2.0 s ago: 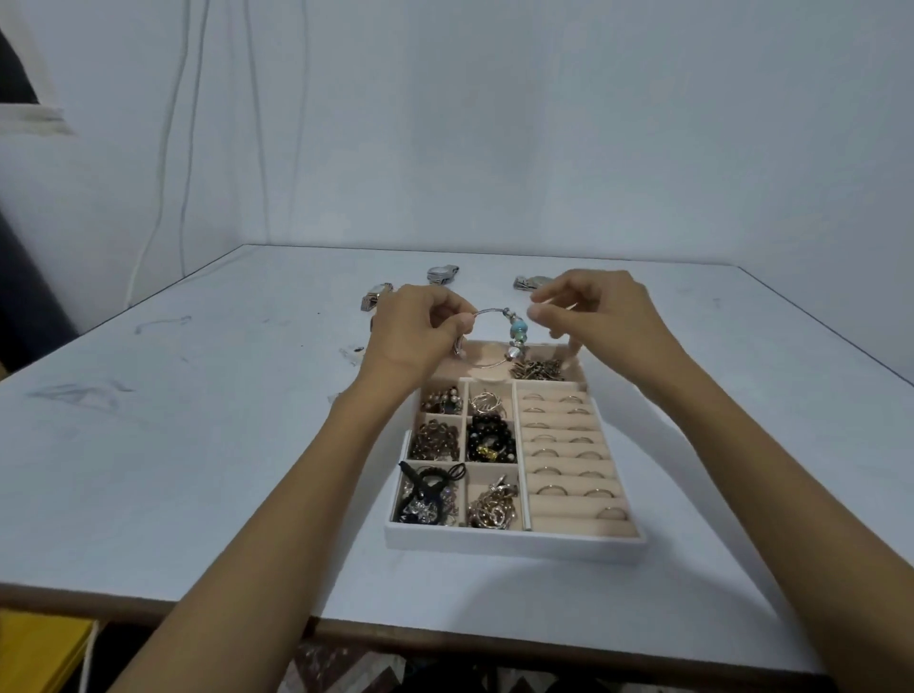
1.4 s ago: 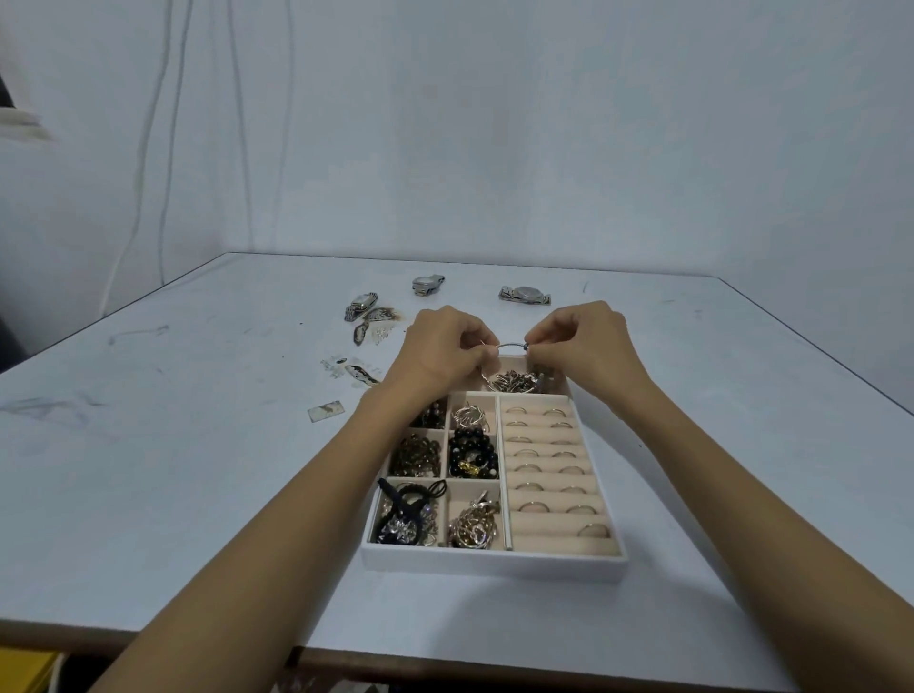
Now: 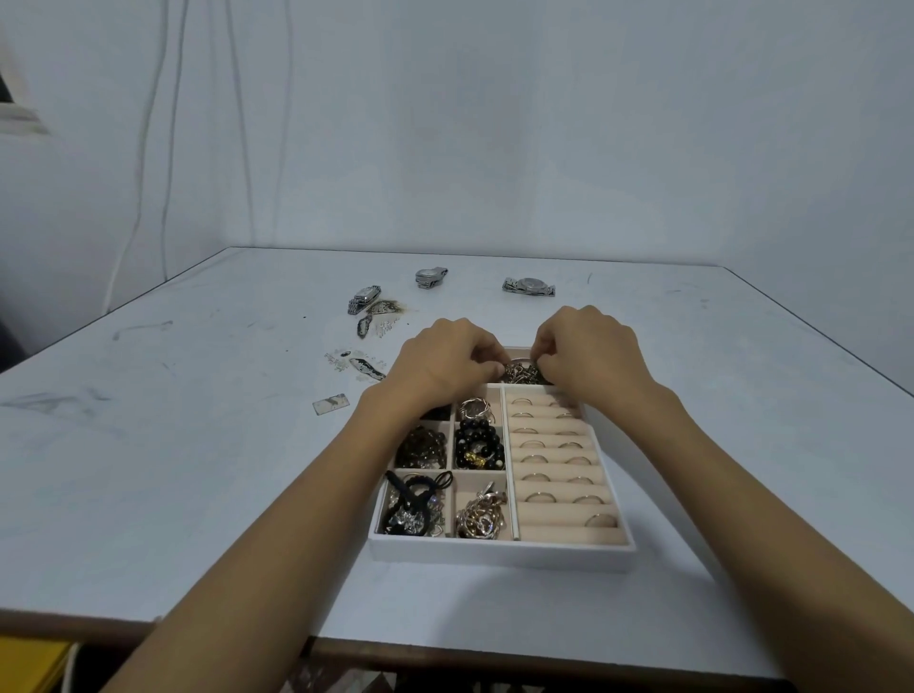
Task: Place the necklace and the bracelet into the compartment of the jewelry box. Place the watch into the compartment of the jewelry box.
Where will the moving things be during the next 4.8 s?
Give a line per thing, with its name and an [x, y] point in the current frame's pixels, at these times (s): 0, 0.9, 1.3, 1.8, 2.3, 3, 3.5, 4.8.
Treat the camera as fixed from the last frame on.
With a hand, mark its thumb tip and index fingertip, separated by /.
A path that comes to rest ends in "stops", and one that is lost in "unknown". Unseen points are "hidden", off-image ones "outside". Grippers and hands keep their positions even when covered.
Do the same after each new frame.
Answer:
silver watch with rectangular face: [364, 299] [364, 299] [378, 288] [388, 274] [430, 325] [425, 355] [424, 363] [428, 368]
silver watch with dark dial: [530, 286] [530, 286] [515, 283] [529, 279] [505, 283] [468, 347] [462, 349] [463, 354]
left hand: [500, 364]/[509, 359] [358, 284]/[349, 283] [370, 288]/[364, 289] [392, 282]/[389, 283] [436, 328]/[437, 307] [434, 355]/[439, 338] [442, 354]/[440, 357] [440, 359]/[439, 359]
right hand: [553, 354]/[532, 349] [553, 290]/[568, 295] [521, 278]/[549, 294] [529, 297]/[543, 289] [499, 288]/[503, 285] [464, 345]/[473, 332] [462, 343]/[462, 341] [472, 334]/[471, 346]

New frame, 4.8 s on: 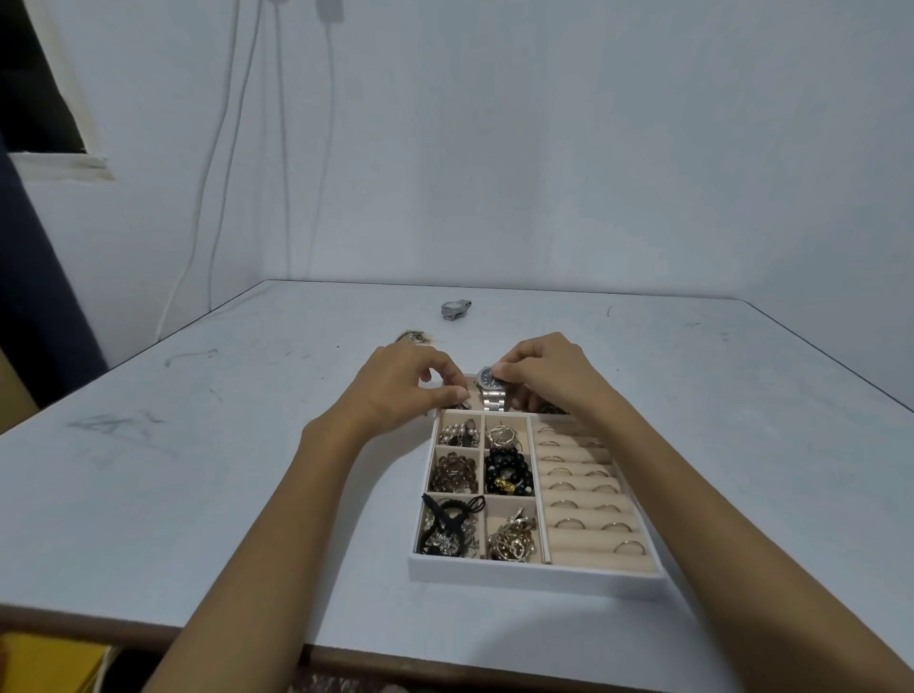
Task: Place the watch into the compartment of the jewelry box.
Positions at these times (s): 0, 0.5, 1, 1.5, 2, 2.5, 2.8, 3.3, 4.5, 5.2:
left hand: [469, 389]/[467, 389] [469, 390]/[467, 392] [463, 388]/[456, 385] [461, 381]/[449, 385] [473, 370]/[448, 380] [477, 372]/[453, 376] [473, 370]/[447, 378] [469, 371]/[448, 381] [465, 376]/[443, 387] [462, 374]/[460, 374]
right hand: [498, 365]/[497, 376] [485, 380]/[498, 380] [482, 387]/[487, 379] [487, 388]/[487, 374] [498, 395]/[489, 376] [507, 393]/[498, 374] [508, 397]/[500, 375] [507, 396]/[500, 375] [497, 385]/[501, 376] [494, 383]/[492, 375]

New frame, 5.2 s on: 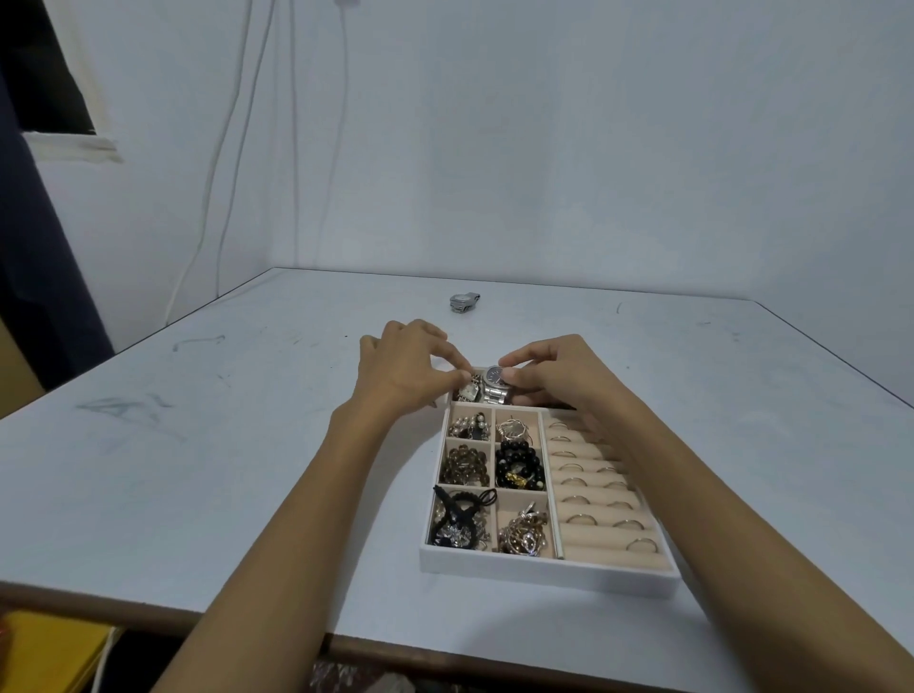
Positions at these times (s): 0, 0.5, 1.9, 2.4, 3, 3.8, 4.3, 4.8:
silver watch with white dial: [464, 302] [464, 302] [464, 302] [464, 302] [464, 302] [500, 320] [532, 359] [522, 381]
left hand: [472, 367]/[470, 366] [470, 377]/[473, 368] [462, 369]/[472, 355] [443, 370]/[457, 354] [445, 367]/[457, 343] [447, 367]/[459, 344] [445, 368]/[457, 349] [443, 369]/[456, 350]
right hand: [504, 377]/[503, 369] [509, 376]/[502, 370] [521, 339]/[510, 337] [526, 359]/[543, 385] [490, 309]/[476, 288] [484, 331]/[501, 314] [516, 347]/[527, 347] [512, 359]/[526, 362]

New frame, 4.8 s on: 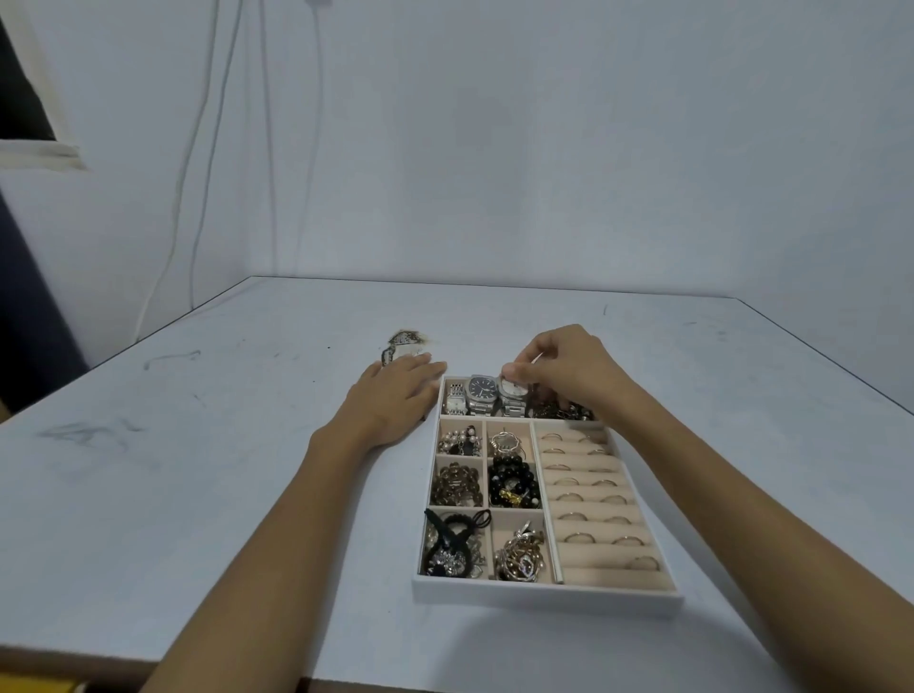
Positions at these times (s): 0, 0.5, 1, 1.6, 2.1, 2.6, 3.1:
white jewelry box with compartments: [537, 484] [537, 484] [537, 484] [537, 484] [536, 478] [542, 368] [534, 356]
left hand: [431, 379]/[443, 358] [432, 379]/[443, 358] [432, 379]/[442, 359] [437, 366]/[439, 357] [452, 391]/[462, 363] [475, 301]/[479, 285] [487, 288]/[488, 288]
right hand: [501, 368]/[516, 371] [515, 372]/[522, 381] [518, 376]/[506, 383] [570, 354]/[589, 336] [596, 391]/[587, 377] [601, 291]/[583, 305] [582, 280]/[579, 290]

